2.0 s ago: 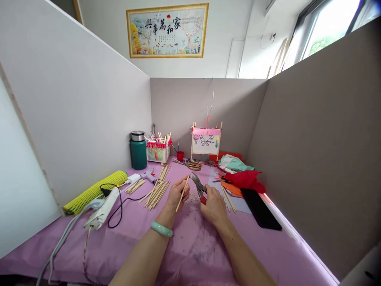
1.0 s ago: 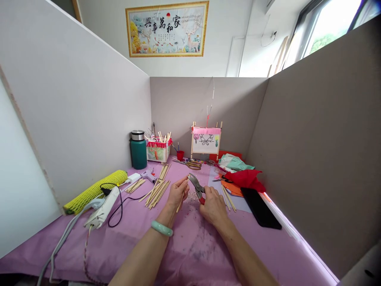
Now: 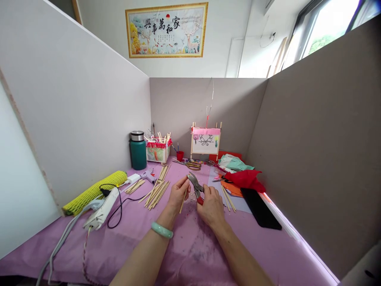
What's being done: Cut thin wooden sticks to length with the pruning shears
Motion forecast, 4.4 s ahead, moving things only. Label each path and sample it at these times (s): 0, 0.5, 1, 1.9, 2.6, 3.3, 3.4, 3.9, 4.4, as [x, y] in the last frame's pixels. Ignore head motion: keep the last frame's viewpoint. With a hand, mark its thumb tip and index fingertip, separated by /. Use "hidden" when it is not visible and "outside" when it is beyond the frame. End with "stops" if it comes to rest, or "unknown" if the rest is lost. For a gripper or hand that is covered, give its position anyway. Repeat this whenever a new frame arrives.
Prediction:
red-handled pruning shears: [198, 189] [199, 192] [197, 193] [194, 193] [201, 191] [201, 193] [199, 192] [202, 191] [210, 188]
right hand: [201, 199]/[203, 186] [191, 194]/[192, 194] [189, 191]/[190, 198] [186, 194]/[189, 200] [193, 191]/[193, 190] [191, 193]/[192, 195] [189, 193]/[191, 194] [200, 198]/[193, 192] [199, 195]/[201, 183]

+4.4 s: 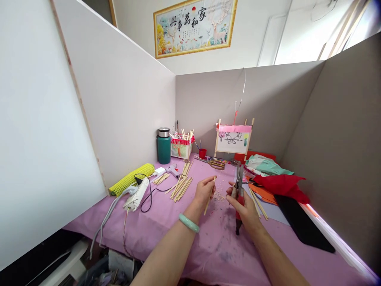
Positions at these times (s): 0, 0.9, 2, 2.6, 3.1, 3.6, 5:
red-handled pruning shears: [239, 189] [225, 191] [225, 191] [225, 191] [224, 191] [226, 191] [245, 185]
thin wooden stick: [210, 196] [209, 197] [209, 197] [208, 197] [208, 196] [208, 195] [221, 182]
left hand: [216, 182]/[217, 175] [219, 179]/[216, 187] [218, 180]/[217, 186] [217, 182]/[214, 189] [216, 181]/[216, 189] [217, 180]/[219, 180] [213, 175]/[212, 175]
right hand: [226, 195]/[229, 183] [233, 202]/[231, 187] [233, 202]/[231, 186] [236, 203]/[231, 194] [233, 204]/[230, 190] [234, 201]/[231, 198] [233, 188]/[236, 190]

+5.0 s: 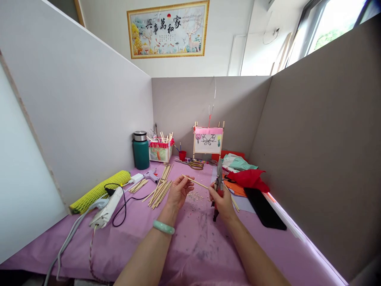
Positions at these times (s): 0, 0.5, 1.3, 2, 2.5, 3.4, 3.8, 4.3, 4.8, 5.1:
red-handled pruning shears: [218, 184] [221, 184] [211, 186] [207, 189] [200, 190] stops
thin wooden stick: [198, 184] [197, 202] [190, 192] stops
left hand: [189, 178]/[189, 177] [204, 196]/[207, 201] [195, 183]/[196, 182] [194, 182]/[194, 178] [193, 180]/[192, 173] stops
right hand: [208, 187]/[211, 190] [213, 194]/[214, 193] [208, 191]/[203, 188] [201, 188]/[198, 192] [192, 190]/[196, 198] [190, 192]/[194, 197] [191, 193]/[193, 197] [195, 199]/[194, 196] stops

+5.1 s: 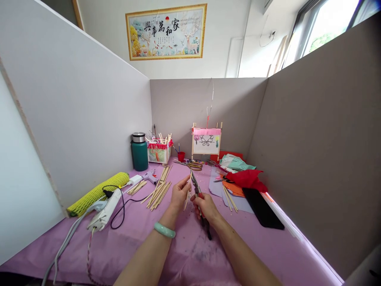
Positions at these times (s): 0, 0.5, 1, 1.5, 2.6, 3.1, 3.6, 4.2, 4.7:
thin wooden stick: [188, 192] [183, 192] [182, 196] [182, 194] [182, 196] [180, 194] [181, 195] stops
right hand: [192, 199]/[192, 199] [200, 197]/[200, 191] [204, 200]/[204, 189] [205, 198]/[204, 195] [205, 201]/[204, 197] [202, 201]/[202, 190] [202, 201]/[204, 187] [205, 205]/[204, 194] [206, 203]/[203, 198]

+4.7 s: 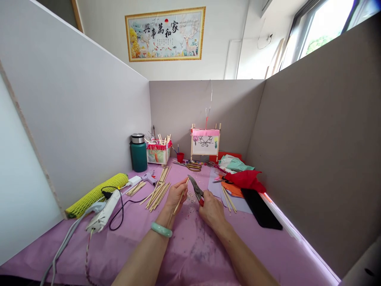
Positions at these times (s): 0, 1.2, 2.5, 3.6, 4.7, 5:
red-handled pruning shears: [198, 191] [198, 192] [201, 188] [244, 185] [209, 190] [205, 190]
thin wooden stick: [180, 198] [180, 198] [166, 181] [167, 195] stops
pair of thin wooden sticks: [229, 200] [229, 200] [229, 200] [228, 193] [182, 189] [183, 187]
left hand: [189, 185]/[190, 178] [188, 184]/[188, 178] [171, 180]/[172, 178] [229, 204]/[228, 207] [188, 180]/[185, 184] [188, 178]/[187, 183]
right hand: [205, 204]/[202, 199] [203, 203]/[201, 196] [203, 199]/[203, 188] [236, 188]/[243, 180] [202, 193]/[201, 185] [197, 197]/[197, 187]

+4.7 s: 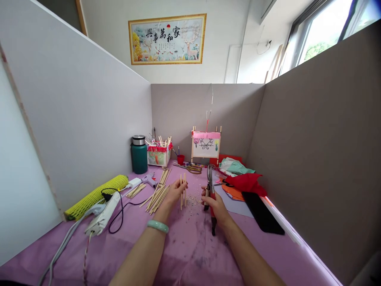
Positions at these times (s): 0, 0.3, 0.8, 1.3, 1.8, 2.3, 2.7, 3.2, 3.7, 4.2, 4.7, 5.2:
red-handled pruning shears: [210, 193] [206, 193] [199, 195] stops
left hand: [189, 183]/[186, 187] [188, 181]/[187, 186] [191, 183]/[190, 183] [194, 183]/[191, 176] [193, 184]/[191, 176] [191, 185]/[190, 177] stops
right hand: [203, 197]/[201, 188] [198, 200]/[197, 190] [189, 196]/[190, 196] [192, 192]/[193, 200] [190, 194]/[192, 200] unknown

